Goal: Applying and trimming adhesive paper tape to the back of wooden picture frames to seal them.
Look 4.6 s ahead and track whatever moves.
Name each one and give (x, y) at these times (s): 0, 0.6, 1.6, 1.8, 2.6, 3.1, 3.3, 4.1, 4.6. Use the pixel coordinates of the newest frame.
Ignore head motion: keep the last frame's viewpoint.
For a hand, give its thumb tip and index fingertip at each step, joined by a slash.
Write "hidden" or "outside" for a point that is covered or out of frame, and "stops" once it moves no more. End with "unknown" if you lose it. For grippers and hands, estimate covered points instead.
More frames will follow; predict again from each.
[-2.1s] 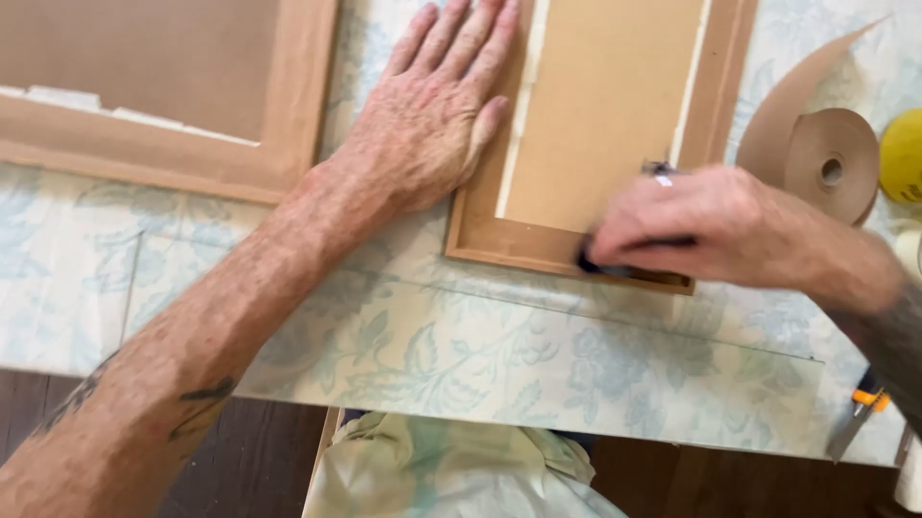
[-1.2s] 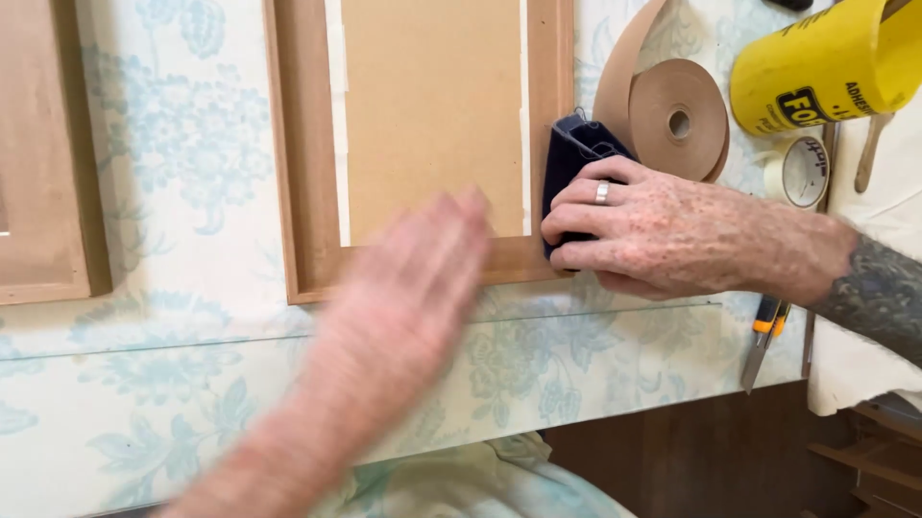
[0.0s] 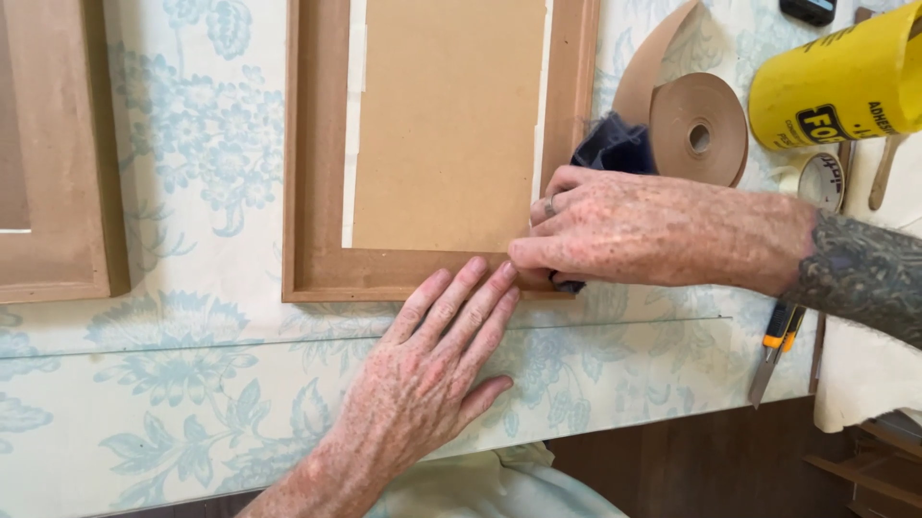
small brown wooden picture frame: (447, 127) (447, 127) (447, 127) (447, 127) (447, 127) (447, 127) (447, 127) (447, 127) (464, 94)
dark navy cloth: (608, 155) (623, 157) (628, 172) (630, 175) (711, 87) (670, 257) (700, 265) stops
left hand: (514, 382)/(516, 288) (524, 391)/(510, 285) (521, 388)/(506, 282) (521, 392)/(506, 284) (526, 388)/(514, 288) (555, 338)/(534, 279) (554, 329)/(557, 277) (506, 338)/(531, 296) (360, 349)/(332, 270)
right hand: (554, 259)/(558, 280) (553, 265)/(519, 244) (543, 287)/(543, 290) (584, 284)/(535, 284) (632, 218)/(585, 217) (662, 279)/(642, 258) (621, 310)/(628, 271) (622, 280)/(615, 258) (582, 339)/(636, 240)

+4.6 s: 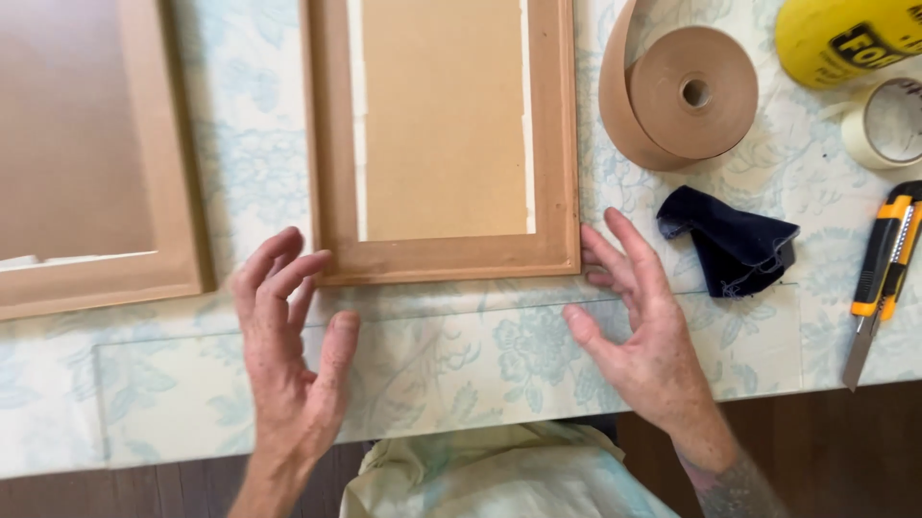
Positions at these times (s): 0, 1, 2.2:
small brown wooden picture frame: (442, 112) outside (458, 96)
dark navy cloth: (732, 242) (732, 242) (629, 302)
right hand: (570, 312)/(615, 214) (833, 229)/outside (665, 278)/(654, 241)

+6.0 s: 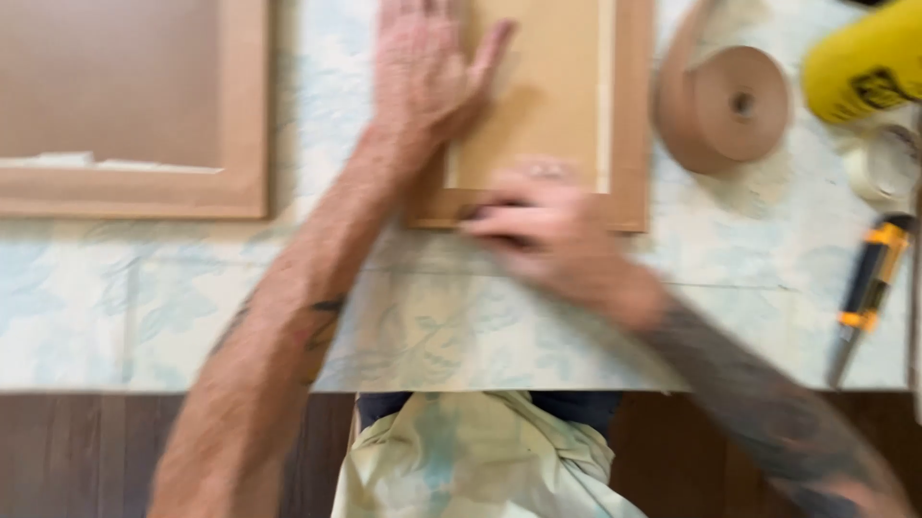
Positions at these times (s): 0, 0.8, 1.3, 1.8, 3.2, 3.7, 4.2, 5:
small brown wooden picture frame: (530, 79) (549, 66) (570, 67) (570, 67) (570, 67) (555, 69) outside (515, 82)
dark navy cloth: (497, 223) (749, 229) (733, 226) (610, 226) (786, 228) (756, 247) stops
left hand: (509, 21)/(448, 6) (495, 8)/outside (435, 202)/(395, 141) (536, 286)/(514, 175) (462, 269)/(450, 200) (496, 267)/(463, 181) unknown
right hand: (467, 244)/(463, 234) (773, 239)/(776, 224) (756, 233)/(758, 218) (639, 235)/(635, 222) (751, 212)/(746, 198) (653, 259)/(681, 207) outside (696, 332)/(699, 255)

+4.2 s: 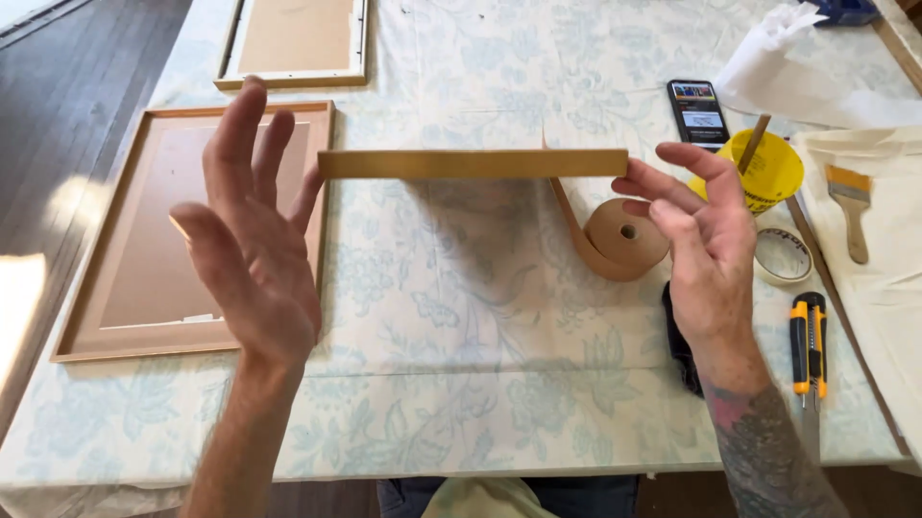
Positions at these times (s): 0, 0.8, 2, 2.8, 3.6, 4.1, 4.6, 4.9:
small brown wooden picture frame: (473, 163) (452, 242) (494, 53) stops
white-edged picture frame with black tabs: (297, 35) (297, 35) (297, 35) (306, 12) (370, 67) (463, 279) (472, 250) (464, 242)
left hand: (181, 221)/(243, 95) (311, 348)/(325, 292) (341, 27)/(334, 23) (230, 30)/(225, 38) (275, 79)/(253, 48) (389, 375)/(352, 331) (419, 333)/(387, 300) (396, 300)/(362, 271)
right hand: (664, 202)/(664, 154) (582, 378)/(580, 328) (451, 61)/(458, 49) (374, 13)/(396, 9) (491, 121)/(501, 94) (596, 314)/(599, 273) (568, 306)/(572, 271) (572, 281)/(574, 257)

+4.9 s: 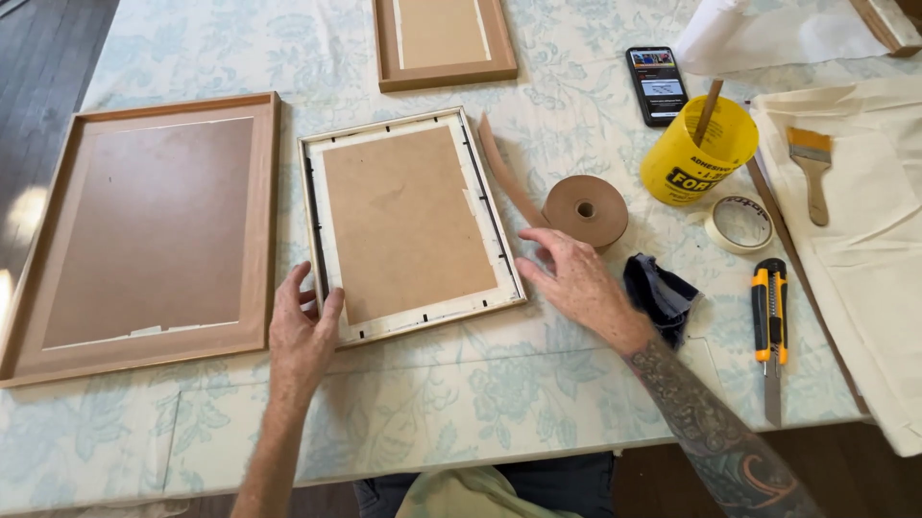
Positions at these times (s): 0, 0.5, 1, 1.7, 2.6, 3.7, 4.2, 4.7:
dark navy cloth: (660, 295) (660, 295) (660, 295) (660, 295) (655, 303) (719, 292) stops
white-edged picture frame with black tabs: (409, 226) (406, 225) (418, 229) (442, 213) (438, 247) stops
roll of brown paper tape: (585, 213) (583, 202) (617, 176) (617, 176) (617, 176) (617, 176) (614, 175) (604, 182)
left hand: (340, 292)/(305, 264) (316, 215)/(298, 184) (332, 146)/(328, 125) (332, 197)/(321, 180) (342, 290)/(329, 273) (486, 228)/(473, 202) (556, 132)/(547, 118) (556, 102)/(559, 103)
right hand: (516, 259)/(520, 235) (555, 239)/(579, 151) (545, 293)/(554, 269) (564, 211)/(549, 204) (650, 296)/(650, 235) (624, 242)/(643, 151) (620, 169)/(608, 123) (620, 162)/(607, 138)

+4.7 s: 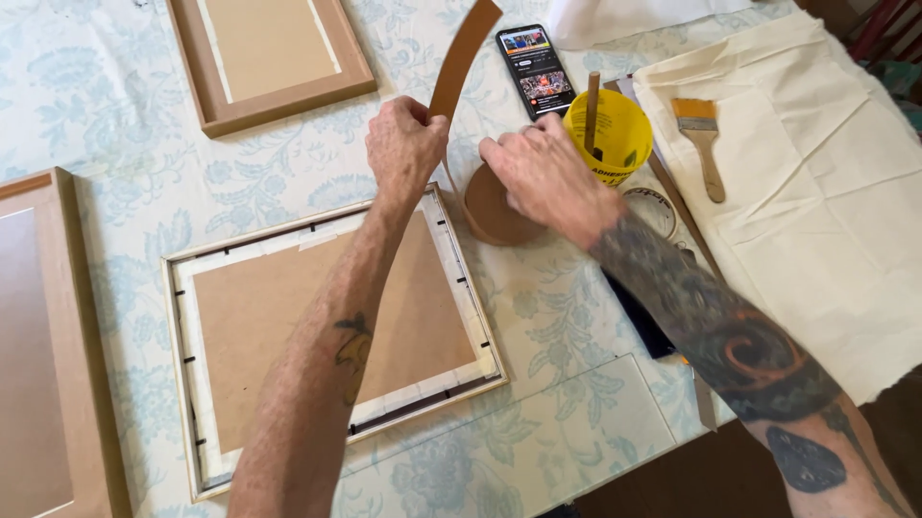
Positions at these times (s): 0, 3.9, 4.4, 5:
roll of brown paper tape: (504, 204) (571, 328) (446, 355) (549, 325)
left hand: (428, 127)/(433, 124) outside/(203, 484) (198, 514)/(206, 482) (226, 496)/(217, 488)
right hand: (515, 183)/(495, 159) (606, 355)/(596, 289) unknown

